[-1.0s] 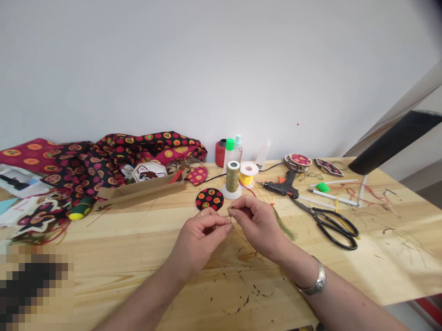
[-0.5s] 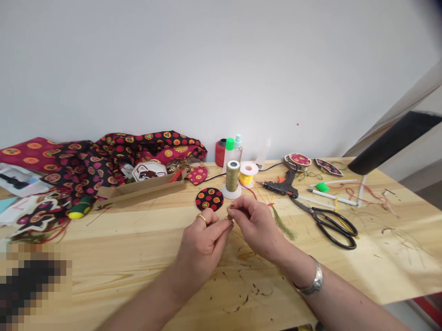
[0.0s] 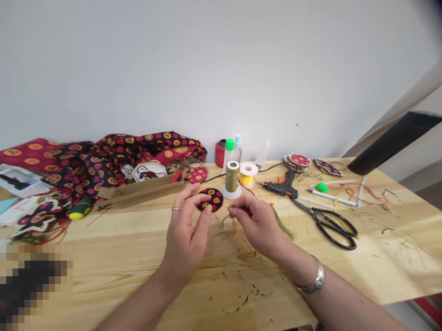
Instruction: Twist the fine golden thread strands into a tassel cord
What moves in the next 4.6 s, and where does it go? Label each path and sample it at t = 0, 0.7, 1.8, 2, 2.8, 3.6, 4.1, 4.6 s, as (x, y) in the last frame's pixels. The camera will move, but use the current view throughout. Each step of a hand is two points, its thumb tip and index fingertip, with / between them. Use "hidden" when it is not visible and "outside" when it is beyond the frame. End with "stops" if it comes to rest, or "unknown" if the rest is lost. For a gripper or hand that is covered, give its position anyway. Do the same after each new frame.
golden thread strands: (228, 220) (228, 218) (225, 221) (227, 222) (226, 223) (225, 219) (224, 221) (217, 226)
left hand: (208, 209)/(210, 198) (224, 224)/(230, 208) (228, 221)/(229, 214) (229, 220)/(228, 213) (227, 220)/(226, 222) (228, 219)/(225, 221) (223, 216)/(221, 217) (217, 214)/(215, 217)
right hand: (232, 210)/(232, 213) (230, 214)/(227, 219) (228, 217)/(226, 220) (227, 217)/(227, 220) (224, 217)/(225, 220) (227, 210)/(224, 215) (233, 210)/(240, 223) (222, 241)/(226, 250)

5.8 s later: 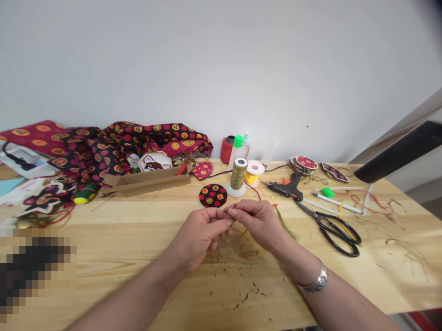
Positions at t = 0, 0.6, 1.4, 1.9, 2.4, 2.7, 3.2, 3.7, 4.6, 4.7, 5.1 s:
left hand: (235, 220)/(234, 222) (234, 220)/(234, 225) (234, 218)/(234, 223) (230, 214)/(230, 222) (232, 217)/(233, 223) (233, 216)/(230, 224) (230, 215)/(228, 214) (235, 225)/(240, 232) (226, 209)/(228, 196) (222, 206)/(220, 186) (230, 215)/(231, 210)
right hand: (230, 212)/(226, 221) (231, 209)/(232, 220) (233, 207)/(228, 216) (231, 211)/(229, 217) (231, 211)/(236, 216) (234, 208)/(239, 214) (237, 207)/(237, 214) (235, 204)/(239, 212) (237, 203)/(244, 211) stops

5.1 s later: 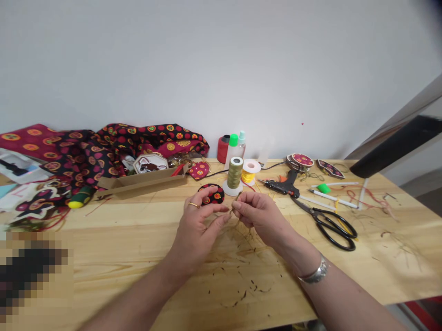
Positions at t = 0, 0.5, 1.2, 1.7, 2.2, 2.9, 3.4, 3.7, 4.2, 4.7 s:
left hand: (226, 214)/(228, 209) (231, 222)/(238, 221) (220, 213)/(222, 198) (229, 219)/(232, 210) (227, 217)/(232, 217) (224, 223)/(227, 199) (228, 218)/(230, 222) (228, 215)/(230, 218) (228, 213)/(230, 213) (227, 213)/(227, 214)
right hand: (232, 203)/(239, 210) (233, 201)/(239, 208) (232, 205)/(238, 212) (229, 207)/(235, 215) (227, 208)/(232, 215) (225, 212)/(230, 218) (227, 212)/(228, 216) (226, 209)/(230, 214) stops

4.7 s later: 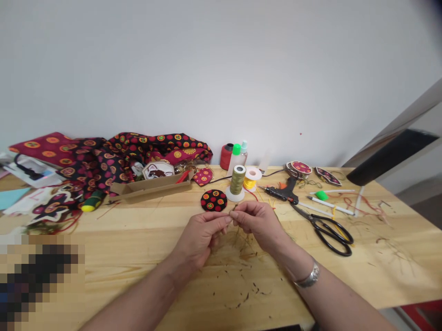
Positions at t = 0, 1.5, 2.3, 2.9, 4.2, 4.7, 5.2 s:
left hand: (232, 218)/(232, 219) (225, 209)/(225, 211) (227, 214)/(223, 217) (235, 218)/(235, 221) (230, 215)/(231, 220) (230, 215)/(232, 220) (228, 213)/(228, 215)
right hand: (231, 213)/(235, 217) (231, 225)/(228, 232) (228, 211)/(228, 206) (231, 210)/(235, 217) (231, 215)/(232, 217) (232, 212)/(236, 218) (235, 209)/(238, 215)

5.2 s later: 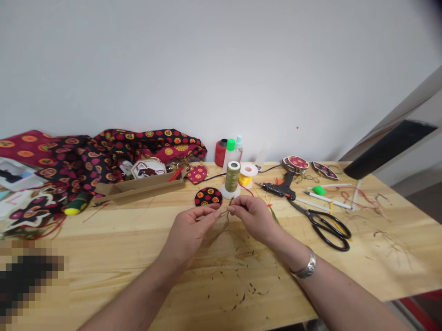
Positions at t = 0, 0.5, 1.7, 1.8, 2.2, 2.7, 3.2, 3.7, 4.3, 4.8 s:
left hand: (221, 212)/(222, 214) (227, 220)/(230, 224) (211, 206)/(214, 210) (203, 203)/(206, 197) (227, 220)/(229, 203) (227, 220)/(230, 216) (225, 219)/(228, 222) (227, 218)/(228, 218) (225, 217)/(226, 219) (221, 213)/(220, 215)

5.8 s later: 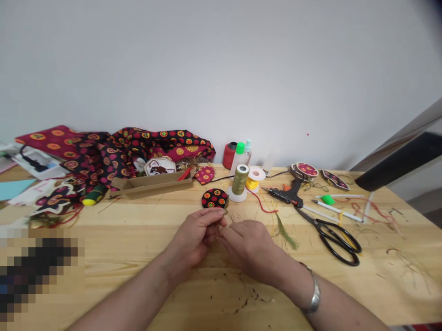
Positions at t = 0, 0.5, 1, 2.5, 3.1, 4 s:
golden thread strands: (225, 221) (230, 217) stops
left hand: (225, 212)/(224, 218) (227, 214)/(226, 217) (234, 219)/(234, 222) (232, 217)/(232, 220) (233, 217)/(233, 220) (232, 217)/(234, 214)
right hand: (230, 241)/(226, 245) (230, 212)/(231, 211) (234, 210)/(235, 214) (232, 214)/(236, 219) stops

